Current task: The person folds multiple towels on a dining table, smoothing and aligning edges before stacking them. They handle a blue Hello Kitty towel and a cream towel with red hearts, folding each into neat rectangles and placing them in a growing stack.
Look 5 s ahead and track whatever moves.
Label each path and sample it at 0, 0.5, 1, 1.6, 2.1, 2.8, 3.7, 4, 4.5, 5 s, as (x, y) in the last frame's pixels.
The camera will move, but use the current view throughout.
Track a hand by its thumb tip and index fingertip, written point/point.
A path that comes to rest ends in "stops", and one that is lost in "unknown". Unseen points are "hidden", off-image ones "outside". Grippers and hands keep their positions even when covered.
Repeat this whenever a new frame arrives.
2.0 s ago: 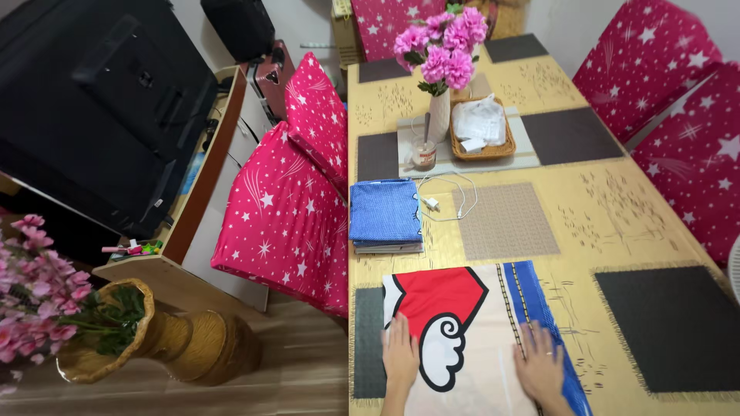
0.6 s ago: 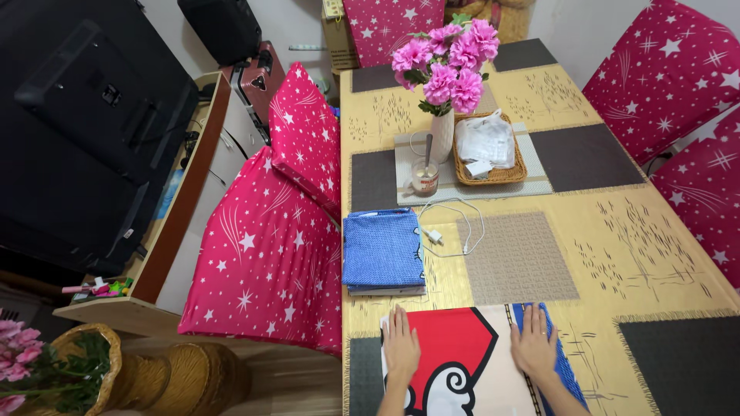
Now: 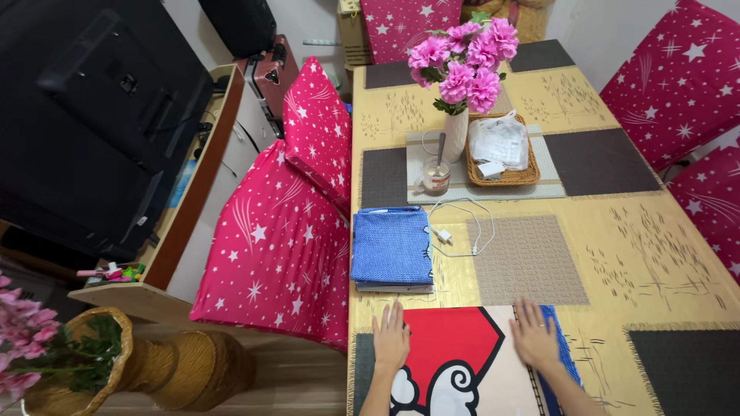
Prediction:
cream Hello Kitty towel with red heart and blue border: (476, 367) (480, 360) (486, 364) (476, 360) (477, 365) (479, 373) (484, 382) (488, 381) (489, 376) (486, 374)
left hand: (409, 326)/(399, 302) (393, 305)/(394, 301) (396, 370)/(396, 364) outside outside outside outside outside outside outside
right hand: (507, 317)/(515, 291) (550, 313)/(551, 303) (612, 358)/(611, 347) outside outside outside outside outside outside outside

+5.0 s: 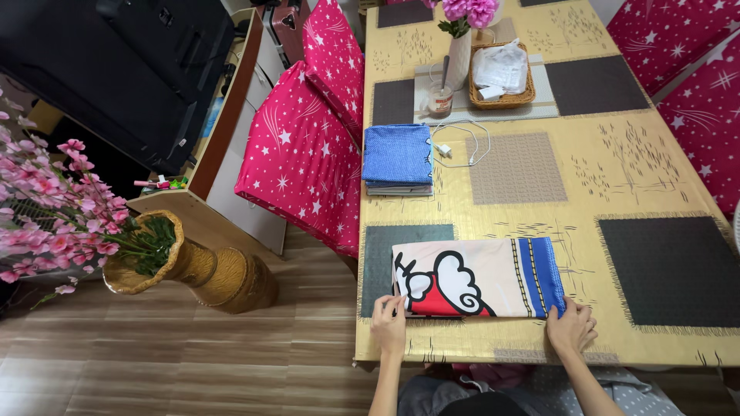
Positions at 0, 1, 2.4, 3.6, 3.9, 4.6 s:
cream Hello Kitty towel with red heart and blue border: (476, 278) (474, 278) (478, 278) (486, 279) (484, 258) (516, 189)
left hand: (403, 300)/(400, 299) (407, 302)/(406, 283) (471, 287)/(473, 265) (448, 275)/(457, 259) (436, 249)/(453, 229) (456, 203)/(463, 193)
right hand: (550, 300)/(566, 287) (532, 303)/(544, 282) (516, 254)/(522, 232) (475, 243)/(458, 205) (540, 217)/(534, 215) (572, 212)/(570, 193)

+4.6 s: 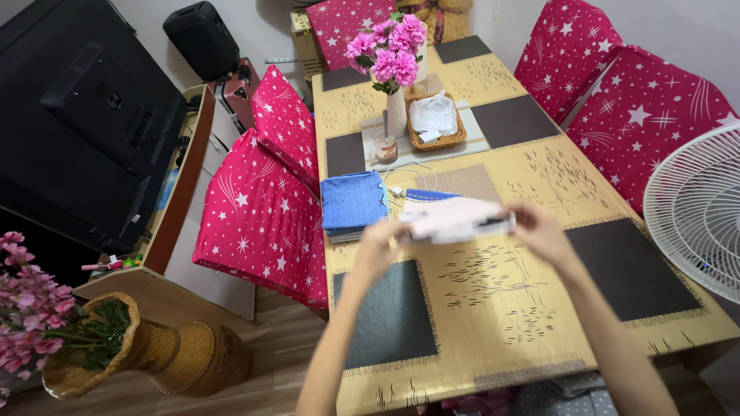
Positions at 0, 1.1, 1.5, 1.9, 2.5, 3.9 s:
cream Hello Kitty towel with red heart and blue border: (454, 217) (448, 315) stops
left hand: (404, 237)/(408, 227) (414, 278)/(403, 272) (412, 278)/(404, 275) (459, 322)/(454, 301) (462, 330)/(458, 308) (430, 324)/(399, 309)
right hand: (506, 230)/(501, 214) (466, 271)/(466, 272) (470, 270)/(473, 276) (486, 302)/(493, 303) (485, 328)/(484, 315) (467, 311)/(486, 292)

